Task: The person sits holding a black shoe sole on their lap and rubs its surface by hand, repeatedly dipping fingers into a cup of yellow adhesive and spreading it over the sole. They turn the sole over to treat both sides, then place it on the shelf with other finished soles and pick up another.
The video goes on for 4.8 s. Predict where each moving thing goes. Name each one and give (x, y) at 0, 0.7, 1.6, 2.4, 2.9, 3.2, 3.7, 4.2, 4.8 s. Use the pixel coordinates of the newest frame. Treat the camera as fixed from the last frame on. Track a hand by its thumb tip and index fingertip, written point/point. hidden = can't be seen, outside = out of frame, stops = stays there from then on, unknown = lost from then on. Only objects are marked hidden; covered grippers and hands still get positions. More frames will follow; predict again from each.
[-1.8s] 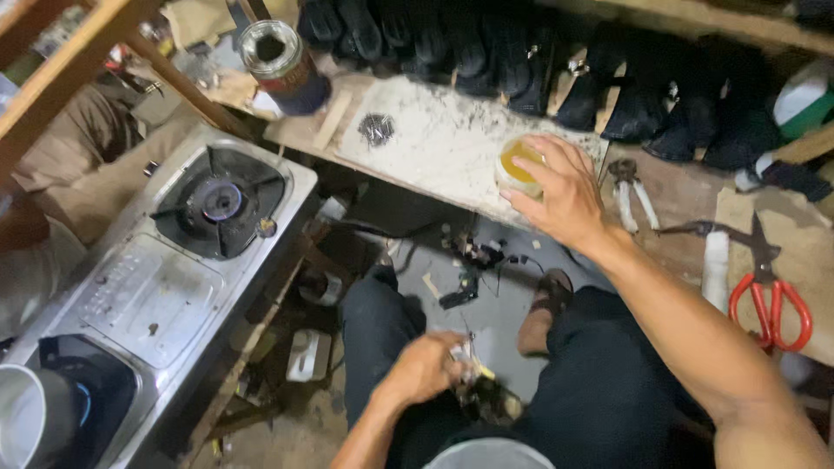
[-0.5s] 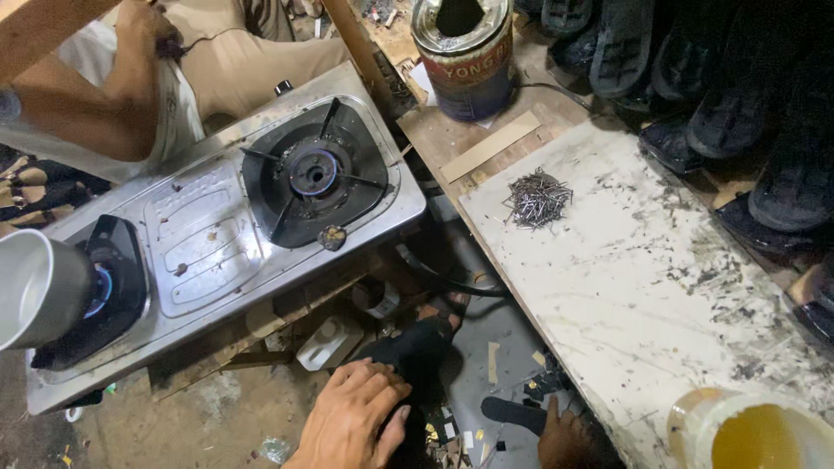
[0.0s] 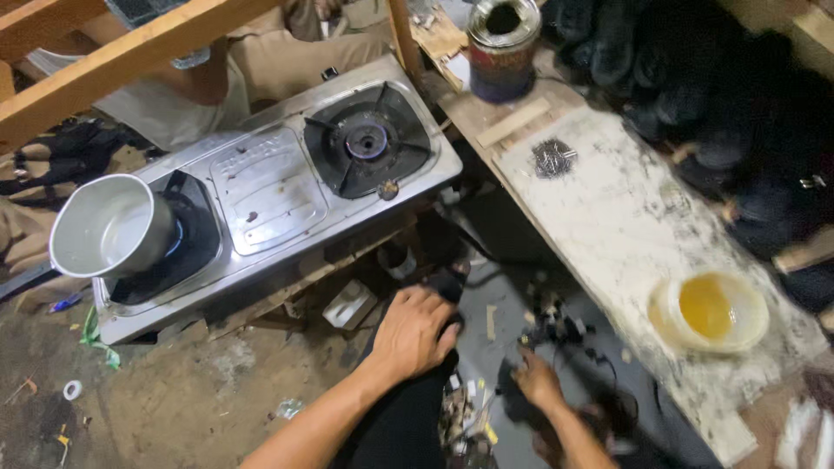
black shoe sole: (511, 383) (477, 366) (442, 390) (471, 459) (478, 396) (489, 404) (483, 402) (500, 370) (495, 372)
left hand: (457, 333)/(454, 309) (467, 337)/(482, 342) (444, 378)/(465, 368) (477, 445)/(516, 426) (482, 364)/(501, 339) (467, 432)/(506, 402) (466, 418)/(504, 381) (483, 401)/(517, 360) (465, 420)/(496, 392)
right hand: (503, 359)/(513, 328) (529, 415)/(550, 378) (650, 326)/(681, 314) (575, 452)/(547, 420) outside/(507, 444) (514, 453)/(527, 411) (537, 455)/(518, 430) (540, 446)/(519, 424) (544, 441)/(596, 379)

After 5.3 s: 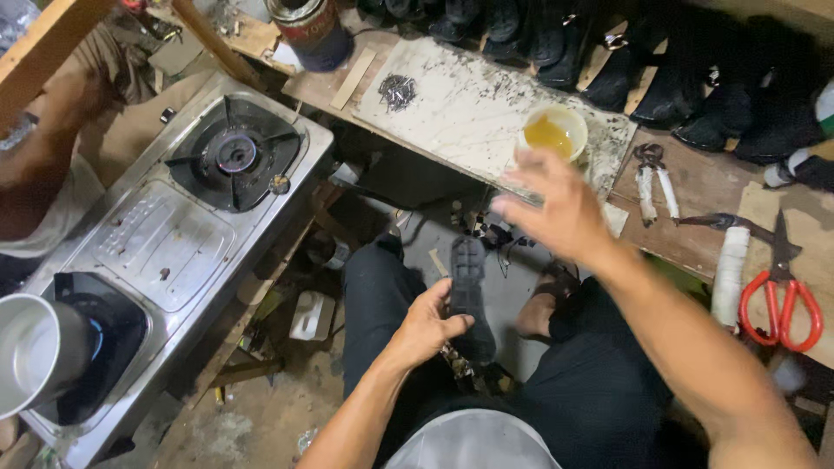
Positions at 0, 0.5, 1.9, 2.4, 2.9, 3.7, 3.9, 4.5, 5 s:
black shoe sole: (469, 300) (451, 304) (445, 303) (454, 297) (451, 276) (465, 289) (463, 291) (454, 322) (478, 230)
left hand: (471, 323)/(477, 291) (448, 321)/(457, 283) (446, 325)/(449, 282) (454, 327)/(464, 283) (454, 310)/(458, 265) (459, 333)/(473, 281) (456, 337)/(471, 280) (416, 364)/(445, 338) (387, 289)/(386, 248)
right hand: (502, 212)/(507, 179) (545, 170)/(557, 175) (556, 180)/(566, 159) (489, 290)/(465, 261) (502, 299)/(471, 285) (512, 278)/(483, 275) (507, 289)/(479, 288) (512, 317)/(461, 268) (512, 259)/(491, 195)

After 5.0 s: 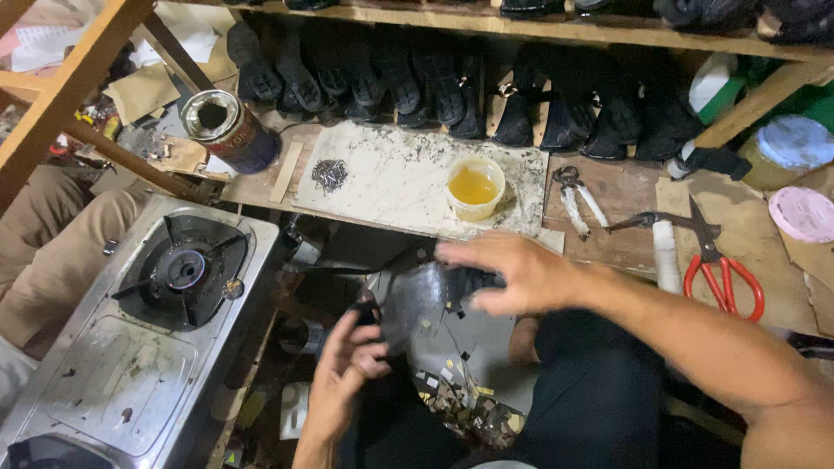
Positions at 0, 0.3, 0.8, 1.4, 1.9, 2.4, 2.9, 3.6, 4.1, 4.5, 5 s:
black shoe sole: (430, 294) (497, 66) (511, 73) (518, 85) (527, 103) stops
black shoe sole: (447, 89) (447, 89) (447, 89) (440, 70) (382, 320) (411, 365) (427, 378) (440, 387) (429, 342) (432, 347) (414, 331)
left hand: (370, 365)/(360, 322) (367, 347)/(358, 324) (372, 344)/(369, 324) (379, 341)/(377, 324) (376, 325)/(384, 312) (408, 352)/(415, 341) (423, 351)/(431, 333) (438, 371)/(448, 342) (424, 332)/(433, 317) (437, 370)/(443, 336) (430, 364)/(427, 319)
right hand: (479, 305)/(441, 250) (507, 107)/(539, 50) (508, 115)/(527, 70) (448, 95)/(441, 66) (450, 342)/(438, 322) (473, 210)/(489, 197) (474, 354)/(441, 345) (484, 311)/(448, 306) (465, 376)/(450, 337) (473, 343)/(447, 322) (484, 369)/(454, 374)

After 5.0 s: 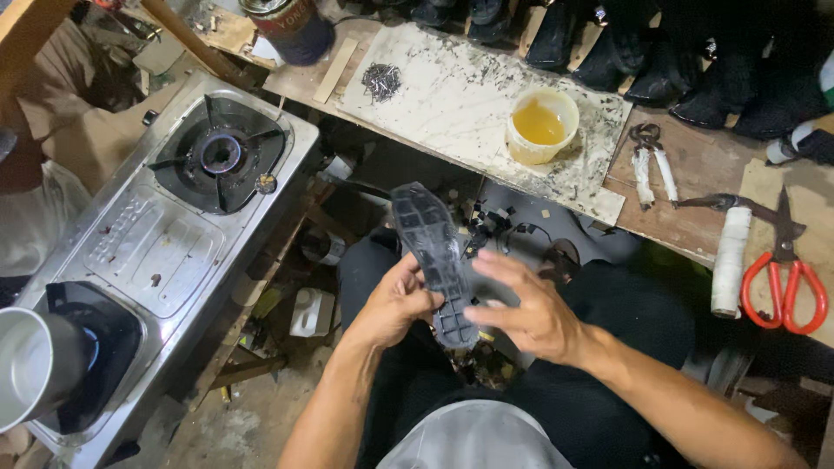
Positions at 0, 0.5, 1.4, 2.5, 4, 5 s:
black shoe sole: (435, 263) (430, 251) (451, 288) (470, 305) (441, 270) (445, 259)
left hand: (442, 298)/(449, 256) (443, 269)/(436, 236) (458, 303)/(461, 269) (462, 321)/(480, 273) (440, 305)/(447, 260) (453, 284)/(450, 245)
right hand: (495, 315)/(466, 312) (496, 316)/(470, 313) (489, 186)/(498, 154) (515, 243)/(487, 226) (497, 308)/(467, 297) (507, 304)/(473, 303)

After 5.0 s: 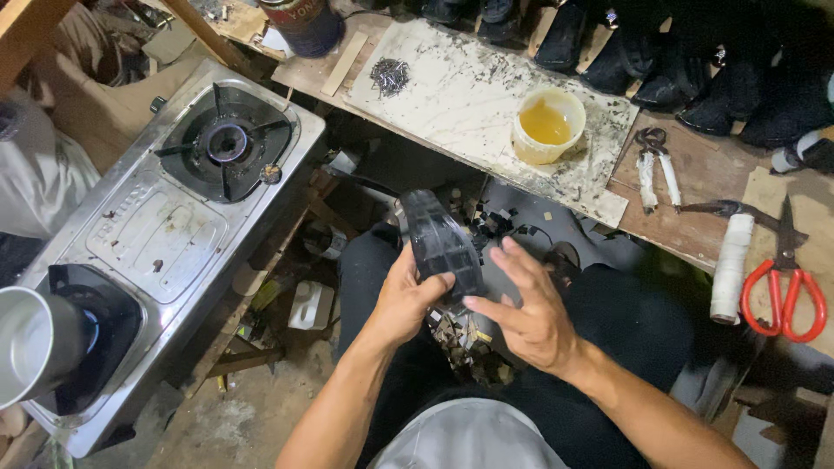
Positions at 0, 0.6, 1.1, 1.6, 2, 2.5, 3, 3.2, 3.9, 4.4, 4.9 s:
black shoe sole: (440, 250) (449, 275) (444, 259) (460, 328) (444, 283) outside outside (588, 33) stops
black shoe sole: (496, 12) (496, 12) (496, 12) (496, 12) (496, 12) (496, 12) (496, 12) (496, 12) (477, 8) (399, 253) (416, 290)
left hand: (450, 280)/(449, 241) (447, 310)/(464, 271) (444, 303)/(453, 263) (431, 357)/(464, 338) (400, 313)/(416, 274) (374, 251)/(374, 236) (374, 252)/(377, 239) (379, 250)/(381, 237) (387, 249)/(387, 234) (405, 249)/(417, 250) (408, 271)/(424, 262)
right hand: (503, 303)/(469, 300) (515, 276)/(492, 274) (503, 316)/(473, 295) (517, 310)/(474, 268) (503, 297)/(463, 229) (563, 42)/outside (560, 55)/outside (522, 56)/(541, 6) (497, 66)/(517, 14) (507, 182)/(515, 153) (535, 169)/(553, 176)

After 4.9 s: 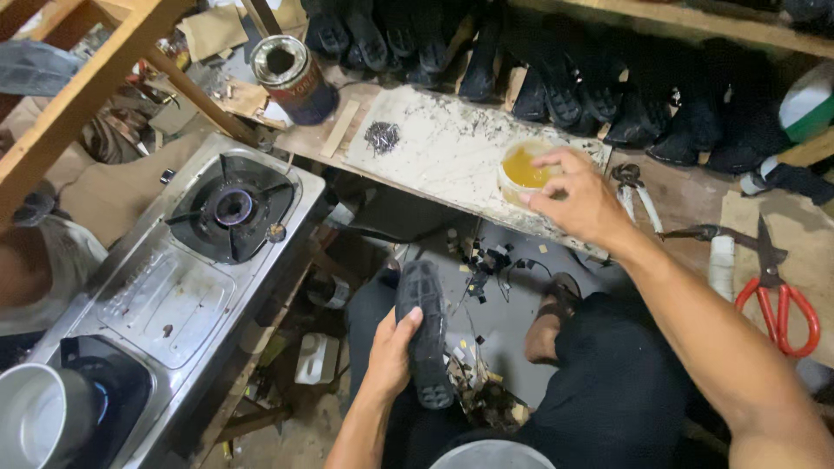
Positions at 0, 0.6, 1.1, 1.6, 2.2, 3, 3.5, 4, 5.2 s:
black shoe sole: (425, 332) (459, 349) (453, 318) (460, 321) (441, 301) (424, 287) (483, 340) (457, 336) (467, 332)
left hand: (416, 314)/(430, 304) (454, 331)/(470, 313) (440, 298)/(450, 286) (456, 349)/(464, 319) (449, 331)/(451, 294) (457, 342)/(450, 293) (479, 366)/(485, 328) (453, 352)/(459, 309) (463, 343)/(472, 298)
right hand: (527, 207)/(544, 212) (516, 296)/(484, 281) (484, 359)/(475, 319) (496, 327)/(473, 300) (500, 345)/(479, 347) (489, 319)/(497, 260) (478, 274)/(475, 236) (521, 198)/(536, 183) (517, 340)/(494, 347)

